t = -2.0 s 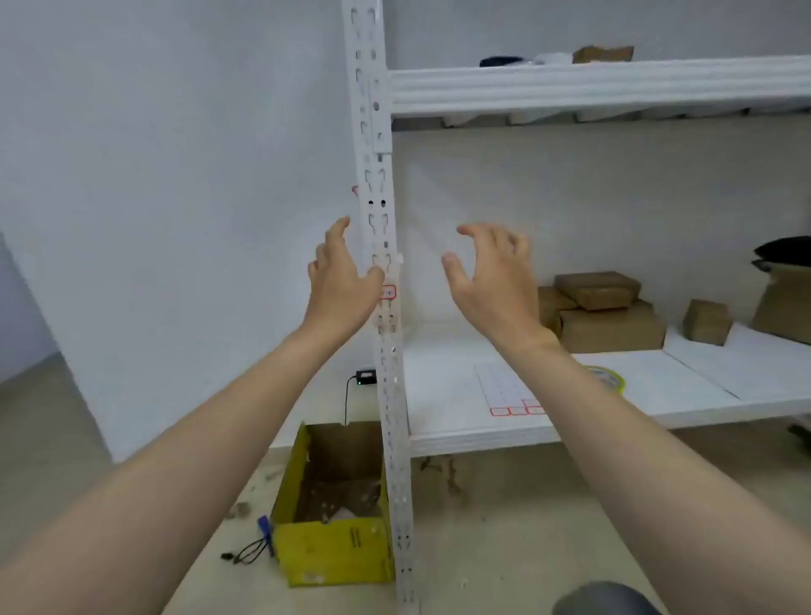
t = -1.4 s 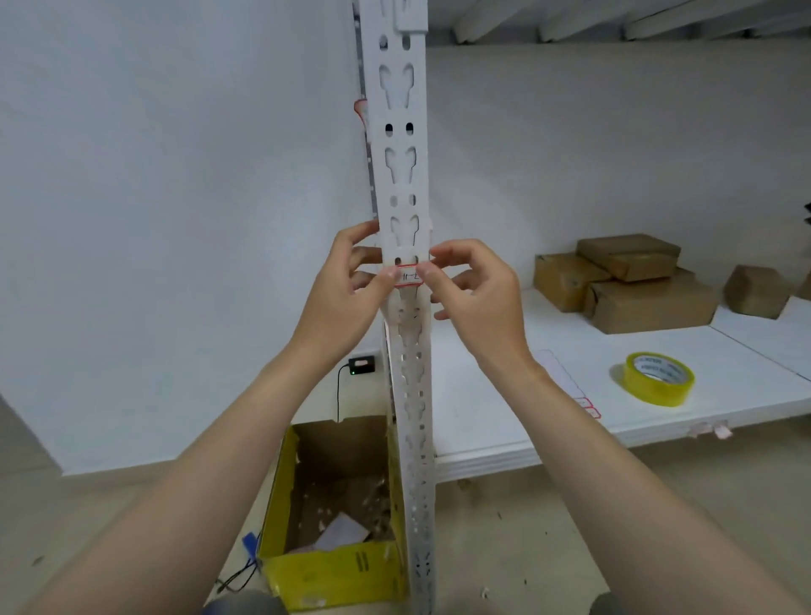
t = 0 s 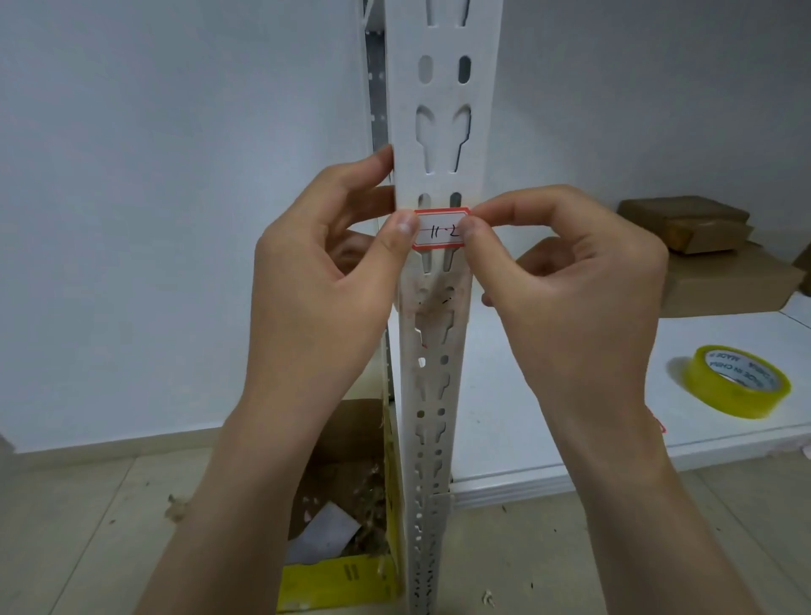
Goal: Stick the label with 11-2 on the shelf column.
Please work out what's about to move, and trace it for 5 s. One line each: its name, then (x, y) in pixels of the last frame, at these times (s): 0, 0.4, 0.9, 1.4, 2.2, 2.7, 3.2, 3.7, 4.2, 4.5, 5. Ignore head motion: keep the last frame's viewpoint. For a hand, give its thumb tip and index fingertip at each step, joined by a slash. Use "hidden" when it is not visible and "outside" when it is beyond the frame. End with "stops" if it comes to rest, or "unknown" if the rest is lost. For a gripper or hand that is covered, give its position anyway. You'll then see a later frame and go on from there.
right hand: (471, 212)/(478, 205) (466, 206)/(469, 207) (468, 206)/(472, 198) (473, 204)/(472, 201) (468, 213)/(471, 217) (470, 211)/(469, 210) (470, 213)/(471, 224) (474, 206)/(470, 203) (478, 205)/(471, 201) (473, 215)/(466, 213) (481, 206)/(473, 203)

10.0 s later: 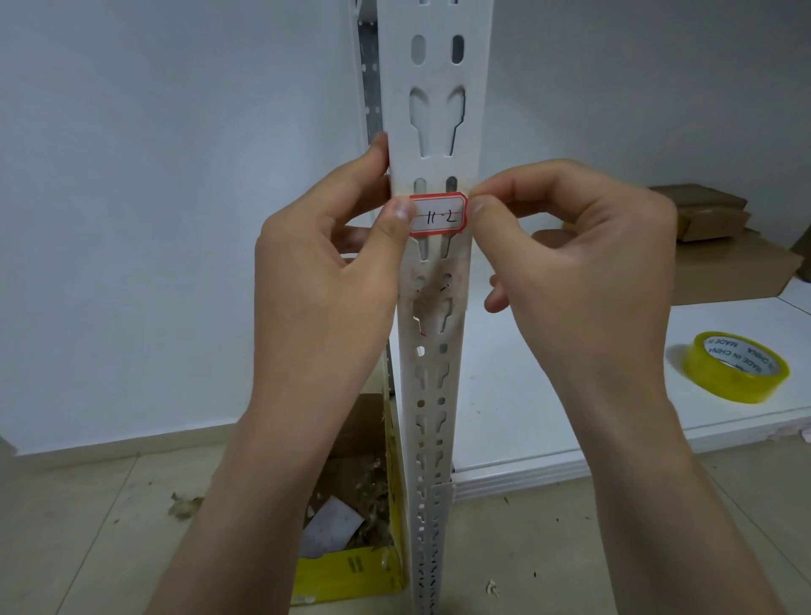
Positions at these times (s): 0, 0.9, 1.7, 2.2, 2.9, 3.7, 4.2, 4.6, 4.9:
right hand: (480, 193)/(475, 190) (470, 188)/(462, 182) (468, 188)/(460, 185) (472, 187)/(461, 186) (460, 199)/(452, 201) (474, 183)/(471, 176) (474, 183)/(467, 177) (476, 182)/(473, 177) (469, 191)/(467, 194)

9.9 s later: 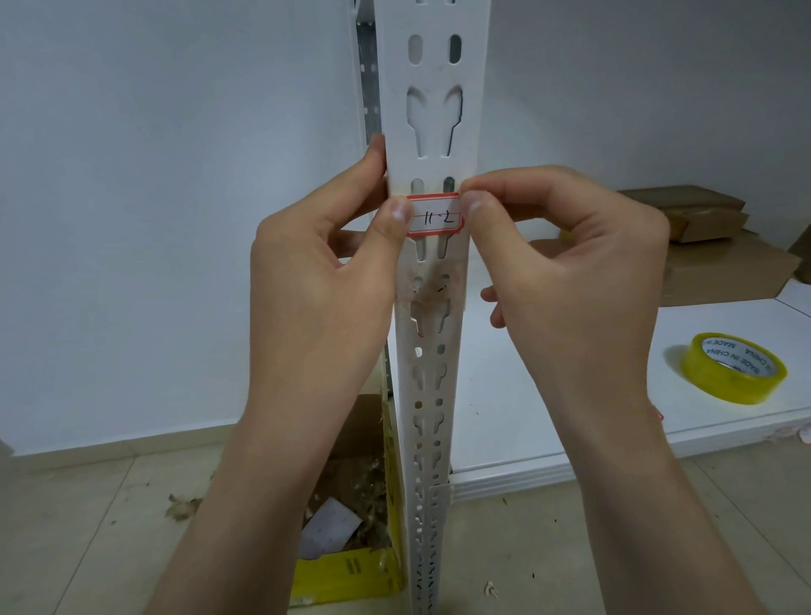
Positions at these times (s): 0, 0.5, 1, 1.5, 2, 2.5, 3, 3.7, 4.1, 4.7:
right hand: (476, 191)/(470, 184) (480, 193)/(474, 179) (478, 193)/(468, 183) (462, 206)/(451, 201) (478, 198)/(473, 186) (467, 206)/(460, 199) (471, 203)/(465, 190) (484, 197)/(474, 195) (470, 205)/(464, 205) (474, 188)/(484, 179)

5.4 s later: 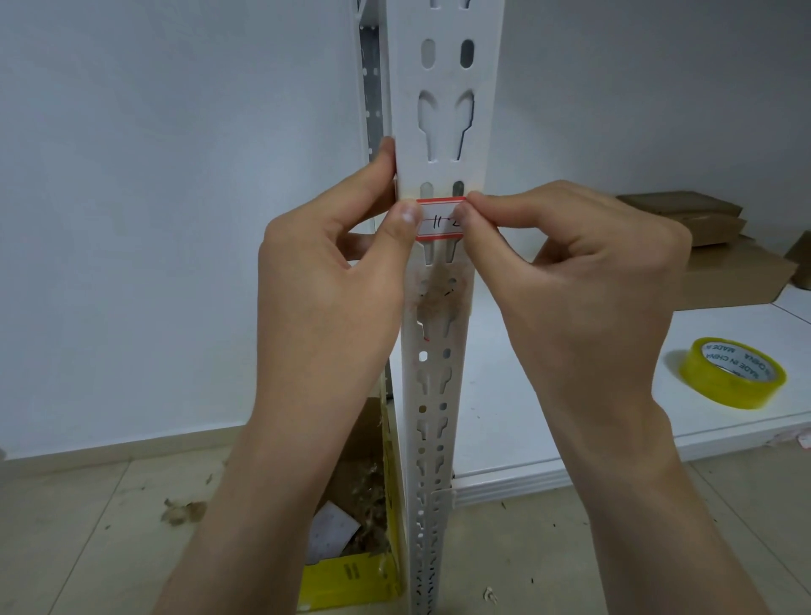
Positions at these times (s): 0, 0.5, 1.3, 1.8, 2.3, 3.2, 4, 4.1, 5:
right hand: (472, 207)/(474, 200) (479, 193)/(476, 199) (485, 194)/(482, 193) (468, 175)/(473, 185) (463, 176)/(472, 191) (484, 195)/(487, 208) (470, 187)/(471, 198) (470, 189)/(471, 200) (472, 200)/(474, 203)

